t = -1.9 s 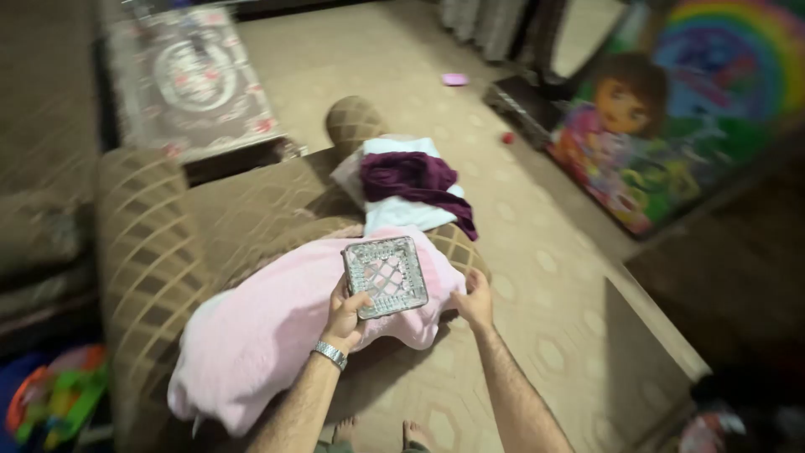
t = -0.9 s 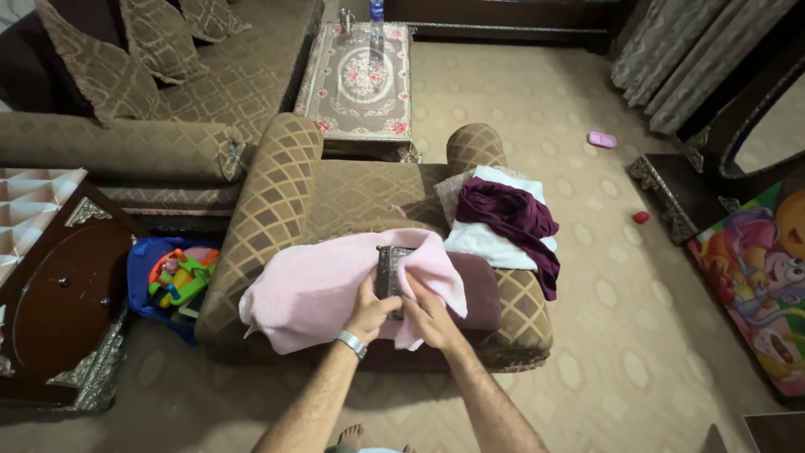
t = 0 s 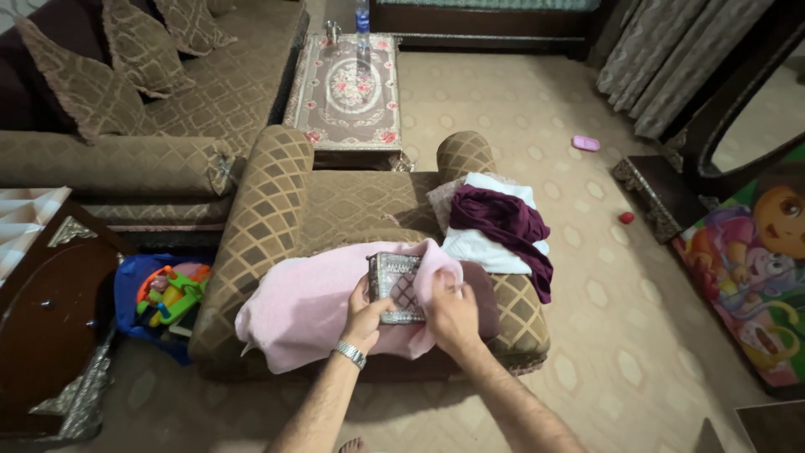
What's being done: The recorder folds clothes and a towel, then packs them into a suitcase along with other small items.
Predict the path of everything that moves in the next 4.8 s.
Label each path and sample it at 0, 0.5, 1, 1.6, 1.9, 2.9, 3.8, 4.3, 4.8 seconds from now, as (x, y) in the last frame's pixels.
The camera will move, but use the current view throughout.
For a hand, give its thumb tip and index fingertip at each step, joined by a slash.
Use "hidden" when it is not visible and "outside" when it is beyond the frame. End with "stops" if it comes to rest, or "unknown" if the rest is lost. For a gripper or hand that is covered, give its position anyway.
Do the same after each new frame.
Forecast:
square silver patterned box: (399, 288) (403, 295) (405, 276) (486, 312) (559, 328) (803, 256) (681, 97) (622, 47) (590, 18)
pink towel: (327, 302) (326, 306) (349, 313) (339, 309) (339, 309) hidden hidden hidden hidden
left hand: (393, 303)/(385, 272) (395, 305)/(396, 270) (384, 295)/(382, 254) (455, 317)/(472, 282) (539, 305)/(541, 294) (767, 228)/(776, 243) (659, 89)/(664, 93) (605, 44)/(607, 45) (579, 8)/(580, 13)
right hand: (434, 311)/(424, 285) (423, 271)/(420, 256) (507, 301)/(507, 297) (511, 316)/(512, 297) (580, 340)/(580, 324) outside (710, 83)/(688, 84) (645, 36)/(630, 37) (607, 14)/(596, 18)

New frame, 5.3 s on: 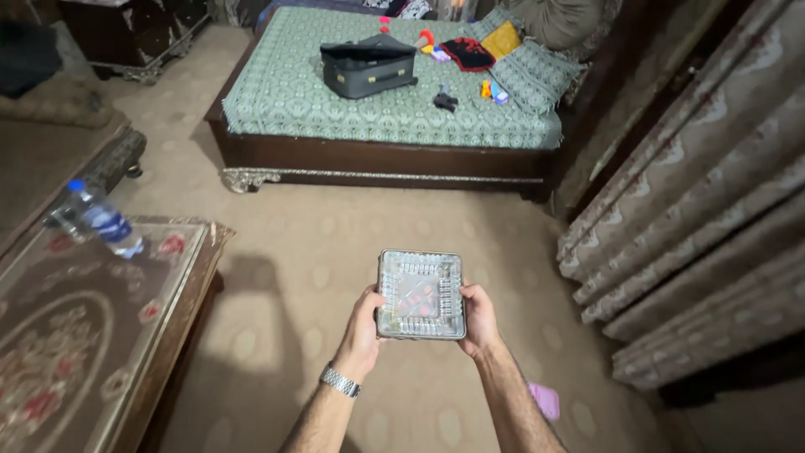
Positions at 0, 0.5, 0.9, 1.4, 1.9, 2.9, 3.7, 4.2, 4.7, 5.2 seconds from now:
square silver patterned box: (420, 296) (409, 172) (386, 116) (390, 79) (387, 33) (392, 27) (377, 38) (372, 49) stops
dark gray suitcase: (369, 67) (369, 67) (369, 67) (369, 67) (369, 67) (369, 67) (356, 55) (356, 52) (363, 46) (363, 39)
left hand: (380, 297)/(394, 286) (389, 166)/(392, 171) (385, 99)/(380, 110) (384, 71)/(375, 77) (375, 29)/(376, 30) (383, 24)/(364, 18) outside (364, 2)/outside stops
right hand: (462, 287)/(440, 273) (435, 165)/(421, 160) (404, 118)/(399, 113) (406, 72)/(401, 68) (403, 26)/(398, 30) (400, 28)/(407, 30) (385, 33)/(383, 36) (381, 43)/(377, 46) (385, 42)/(389, 47) (383, 43)/(391, 41)

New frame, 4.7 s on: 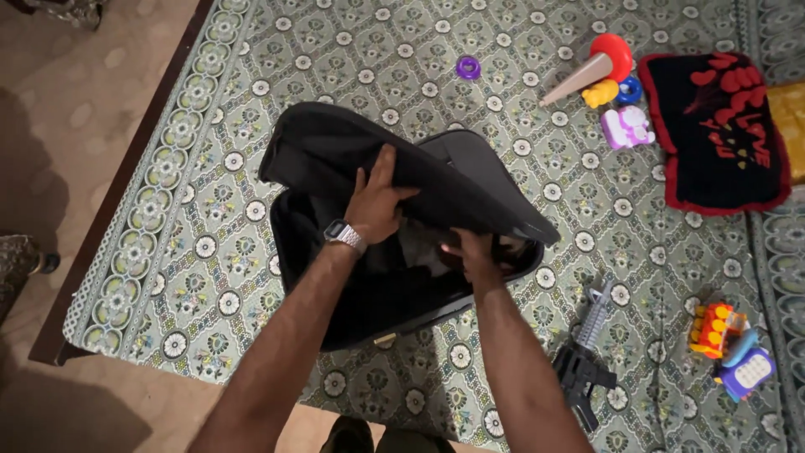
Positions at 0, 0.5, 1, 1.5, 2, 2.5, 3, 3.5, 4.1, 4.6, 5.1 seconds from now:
square silver patterned box: (425, 249) (423, 251) (417, 253) (409, 252) hidden hidden hidden hidden hidden hidden hidden
dark gray suitcase: (401, 226) (399, 227) (395, 232) (400, 233) (399, 228) (427, 219) (420, 187) (420, 187) hidden hidden hidden
left hand: (394, 215)/(417, 190) (389, 215)/(418, 185) (393, 219)/(419, 186) (397, 224)/(425, 188) (411, 242)/(429, 197) (447, 315)/(443, 254) (473, 397)/(490, 341) outside outside outside unknown
right hand: (453, 227)/(464, 221) (447, 234)/(471, 224) (440, 240)/(456, 241) (420, 281)/(426, 238) (429, 294)/(456, 253) (460, 345)/(506, 307) (485, 424)/(552, 410) outside outside outside unknown

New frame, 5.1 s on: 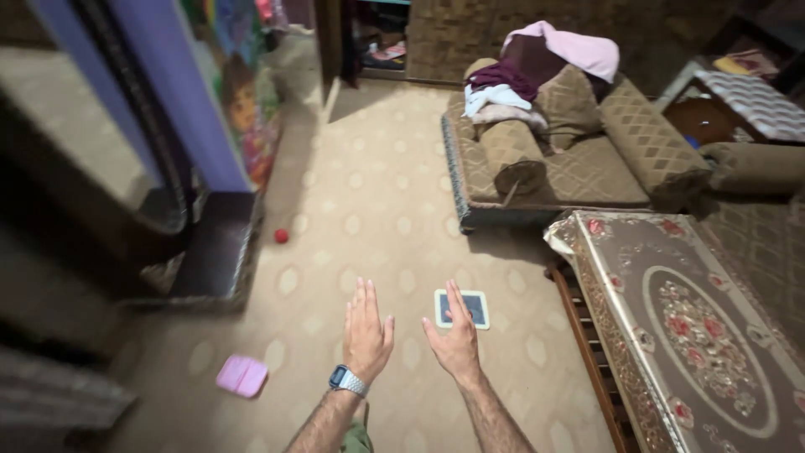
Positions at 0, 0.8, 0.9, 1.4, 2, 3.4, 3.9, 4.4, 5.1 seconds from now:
left hand: (390, 316)/(367, 281) (500, 150)/(492, 124) (508, 139)/(501, 115) (539, 86)/(537, 64) (566, 15)/outside outside outside outside outside
right hand: (425, 320)/(449, 281) (525, 158)/(546, 139) (533, 147)/(555, 129) (574, 95)/(579, 84) (583, 22)/(602, 9) outside outside outside outside

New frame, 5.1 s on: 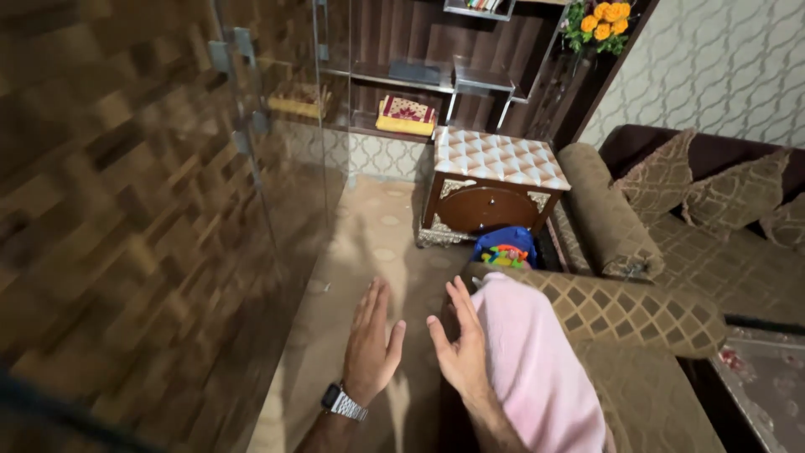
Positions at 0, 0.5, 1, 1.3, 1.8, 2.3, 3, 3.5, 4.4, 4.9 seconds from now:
left hand: (401, 322)/(382, 282) (401, 174)/(391, 143) (394, 97)/(386, 72) (395, 67)/(383, 46) (407, 23)/(399, 0) outside outside outside outside outside
right hand: (432, 320)/(447, 284) (411, 176)/(425, 149) (406, 102)/(419, 79) (403, 72)/(417, 51) (415, 28)/(430, 8) outside outside outside outside outside

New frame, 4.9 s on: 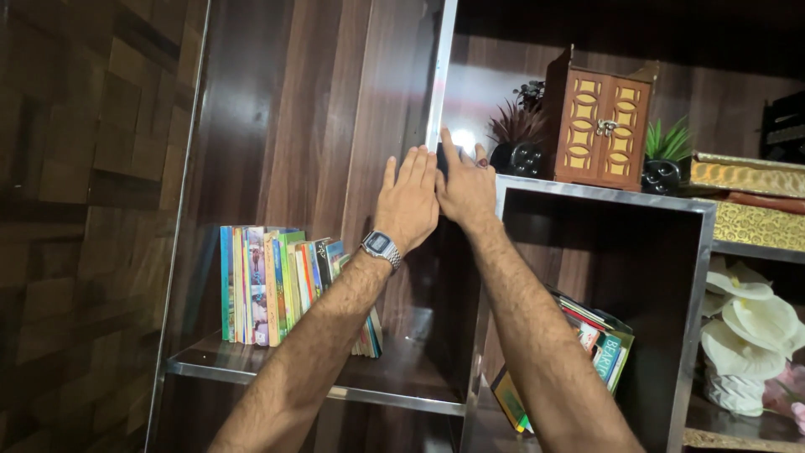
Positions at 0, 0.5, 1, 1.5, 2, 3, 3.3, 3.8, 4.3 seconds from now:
small black box: (443, 164) (443, 164) (455, 178) (455, 165) (448, 158) (441, 189) (363, 224) (239, 271) (175, 309)
left hand: (432, 193)/(429, 152) (432, 187)/(428, 143) (437, 200)/(436, 155) (452, 203)/(432, 149) (449, 200)/(424, 145) (439, 237)/(406, 169) (373, 266)/(348, 207) (253, 294)/(238, 257) (170, 327)/(176, 299)
right hand: (434, 173)/(445, 125) (461, 138)/(457, 132) (457, 162)/(471, 153) (460, 137)/(471, 130) (462, 130)/(469, 123) (438, 177)/(458, 156) (354, 212)/(372, 193) (245, 258)/(255, 241) (176, 301)/(198, 290)

